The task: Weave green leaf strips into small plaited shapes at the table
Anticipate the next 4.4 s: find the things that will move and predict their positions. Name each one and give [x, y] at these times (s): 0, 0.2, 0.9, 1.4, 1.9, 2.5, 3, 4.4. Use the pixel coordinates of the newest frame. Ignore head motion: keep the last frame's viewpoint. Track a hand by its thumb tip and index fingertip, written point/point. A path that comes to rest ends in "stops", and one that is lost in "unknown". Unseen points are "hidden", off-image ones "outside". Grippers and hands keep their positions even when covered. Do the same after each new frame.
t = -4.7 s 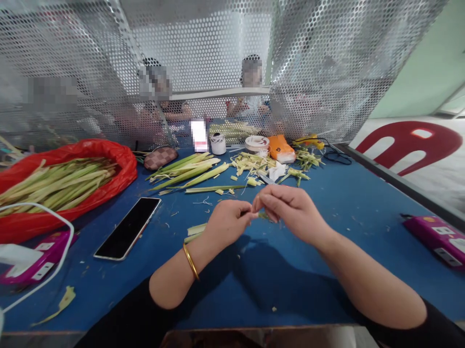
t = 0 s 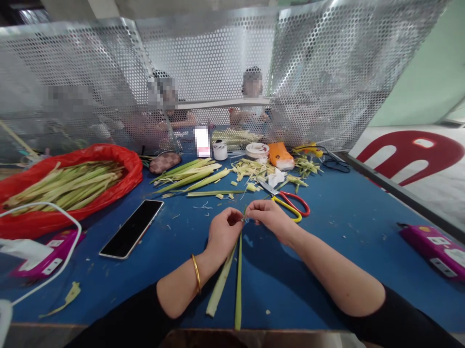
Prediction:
right hand: [247, 215]/[249, 217] [247, 216]/[248, 219] [251, 215]/[246, 212] [251, 220]/[244, 221] [238, 206]/[239, 215] [243, 200]/[238, 189] [246, 223]/[250, 227] [248, 217]/[243, 213]

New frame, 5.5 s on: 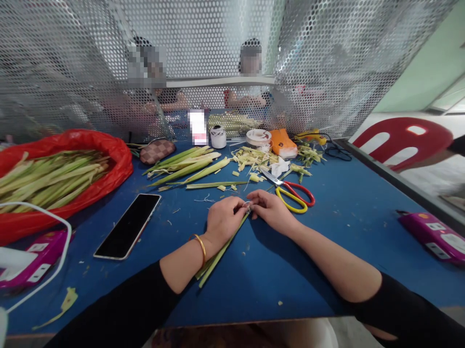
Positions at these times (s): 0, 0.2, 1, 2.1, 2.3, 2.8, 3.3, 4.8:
pair of long green leaf strips: [226, 246] [229, 247] [230, 241] [227, 234] [226, 236] stops
left hand: [244, 208]/[245, 210] [244, 209]/[245, 210] [243, 207]/[244, 209] [244, 197]/[239, 205] [244, 197]/[239, 205] [238, 203]/[237, 210] [242, 203]/[237, 208] [244, 205]/[242, 207]
right hand: [250, 208]/[248, 201] [253, 202]/[250, 197] [255, 205]/[252, 210] [246, 205]/[251, 212] [245, 206]/[252, 213] [246, 213]/[251, 221] [248, 208]/[253, 215] [253, 200]/[259, 209]

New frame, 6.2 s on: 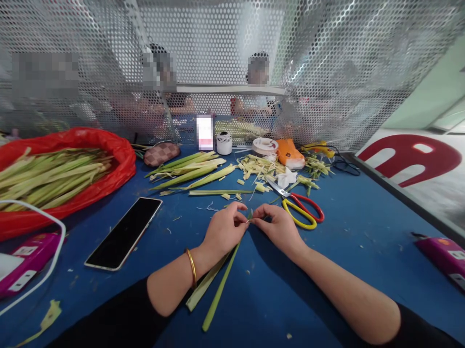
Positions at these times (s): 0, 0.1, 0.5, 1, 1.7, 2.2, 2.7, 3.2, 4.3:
pair of long green leaf strips: [229, 261] [229, 262] [228, 268] [230, 263] [231, 250] [226, 258] [226, 257] [234, 245] [208, 232]
scissors with red and yellow handles: [292, 202] [292, 202] [292, 202] [292, 202] [292, 202] [292, 202] [292, 202] [292, 202] [283, 196]
left hand: [247, 224]/[248, 211] [246, 224]/[248, 211] [244, 224]/[249, 212] [246, 224]/[250, 227] [242, 210]/[239, 216] [247, 214]/[244, 221] [245, 215]/[244, 222] [249, 207]/[247, 215] [244, 194]/[240, 199]
right hand: [254, 219]/[254, 221] [254, 219]/[252, 222] [255, 222]/[252, 227] [254, 220]/[253, 225] [264, 226]/[259, 231] [252, 219]/[257, 228] [250, 223]/[252, 227] [252, 214]/[255, 227] [283, 200]/[278, 193]

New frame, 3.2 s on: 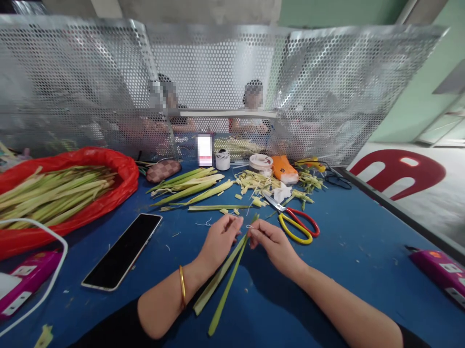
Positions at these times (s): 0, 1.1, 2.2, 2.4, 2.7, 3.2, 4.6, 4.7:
pair of long green leaf strips: [233, 261] [208, 248] [207, 200] [209, 202] [214, 206] [222, 209] [226, 193] [215, 215]
scissors with red and yellow handles: [288, 217] [282, 211] [268, 244] [267, 245] [270, 244] [272, 246] [278, 233] [283, 226]
left hand: [247, 223]/[246, 230] [242, 210]/[238, 215] [222, 198]/[221, 199] [222, 198]/[222, 199] [226, 201]/[226, 206] [230, 209]/[232, 215] [241, 198]/[233, 203] [232, 214]/[223, 222]
right hand: [250, 230]/[253, 243] [279, 215]/[275, 209] [316, 235]/[262, 249] [290, 224]/[255, 254] [283, 221]/[250, 248] [274, 227]/[249, 246] [284, 239]/[272, 226] [286, 230]/[278, 221]

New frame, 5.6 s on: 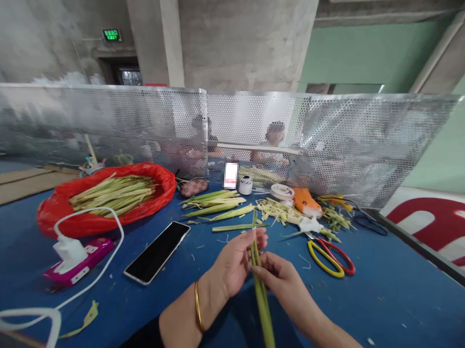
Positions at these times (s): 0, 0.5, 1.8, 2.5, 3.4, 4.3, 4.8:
pair of long green leaf strips: [259, 287] [259, 278] [262, 311] [257, 301] [252, 301] [249, 306] [247, 306]
left hand: [255, 230]/[261, 231] [263, 235]/[265, 241] [272, 256]/[272, 262] [269, 251]/[268, 259] [273, 254]/[268, 260] [273, 257]/[268, 260] [268, 249]/[264, 254]
right hand: [251, 265]/[261, 276] [258, 262]/[268, 279] [273, 246]/[277, 260] [270, 249]/[270, 254] [275, 245]/[277, 255] [280, 251]/[278, 258] [277, 252]/[276, 261]

